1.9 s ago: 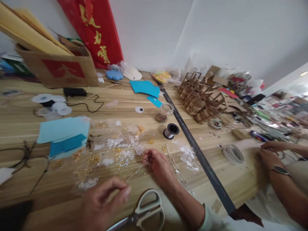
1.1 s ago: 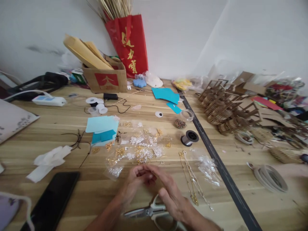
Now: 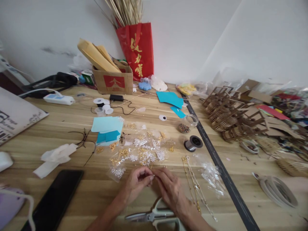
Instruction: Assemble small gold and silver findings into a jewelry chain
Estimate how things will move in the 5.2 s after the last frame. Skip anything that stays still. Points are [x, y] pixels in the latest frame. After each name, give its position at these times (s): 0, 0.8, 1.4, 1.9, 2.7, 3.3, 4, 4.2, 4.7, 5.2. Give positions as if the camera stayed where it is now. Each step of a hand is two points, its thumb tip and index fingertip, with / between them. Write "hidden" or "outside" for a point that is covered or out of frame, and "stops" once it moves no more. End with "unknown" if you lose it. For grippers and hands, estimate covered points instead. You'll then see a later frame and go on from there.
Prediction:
left hand: [154, 177]/[152, 180] [155, 174]/[155, 178] [154, 172]/[152, 175] [152, 172]/[151, 173] [150, 172]/[150, 174] [151, 174]/[149, 176] [144, 174]/[145, 177] [143, 176]/[145, 181] [148, 180]/[147, 179] [148, 182]/[146, 180]
right hand: [157, 179]/[150, 173] [156, 176]/[153, 177] [158, 173]/[158, 176] [159, 172]/[158, 175] [159, 172]/[159, 177] [152, 183]/[150, 187] [150, 180]/[145, 180] [149, 180]/[144, 179] [150, 179]/[146, 180] [151, 180]/[148, 183]

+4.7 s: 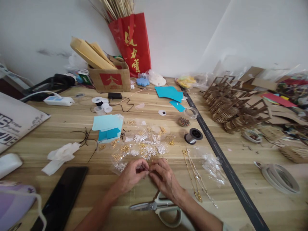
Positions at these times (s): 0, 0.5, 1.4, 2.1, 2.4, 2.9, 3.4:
left hand: [149, 173]/[148, 172] [149, 174]/[147, 173] [148, 173]/[149, 176] [143, 174]/[145, 179] [144, 174]/[145, 180] [142, 179]/[144, 177] [139, 179]/[138, 181]
right hand: [151, 172]/[147, 173] [152, 173]/[149, 175] [152, 173]/[149, 174] [152, 172]/[147, 174] [154, 169]/[149, 171] [160, 165]/[155, 167] [168, 157]/[164, 158]

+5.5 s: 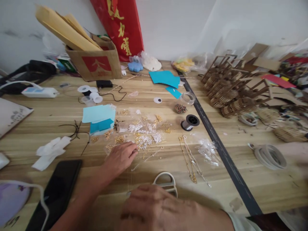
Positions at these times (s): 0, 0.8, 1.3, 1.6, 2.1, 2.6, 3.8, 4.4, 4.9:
left hand: [136, 150]/[136, 154] [143, 156]/[138, 165] [147, 161]/[143, 168] [141, 160]/[137, 169] [143, 159]/[137, 169] [146, 163]/[142, 172] [142, 158]/[137, 168] [128, 145]/[124, 156] [133, 148]/[136, 148]
right hand: outside [180, 164]/[176, 167] [164, 190]/[159, 186] [165, 182]/[162, 182] [192, 166]/[189, 170] [181, 167]/[179, 171] [178, 158]/[178, 162] [153, 146]/[152, 148] [148, 150]/[146, 151]

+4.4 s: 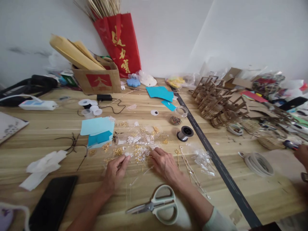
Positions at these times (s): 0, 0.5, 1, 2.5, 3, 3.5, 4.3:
left hand: [128, 157]/[125, 169] [133, 160]/[136, 160] [136, 163]/[140, 160] [121, 157]/[129, 157] [127, 157]/[132, 159] [133, 159]/[136, 160] [134, 159]/[137, 160]
right hand: [152, 158]/[151, 159] [147, 162]/[145, 163] [149, 161]/[142, 156] [154, 157]/[146, 155] [155, 156]/[148, 154] [156, 153]/[149, 151] [158, 152]/[152, 151]

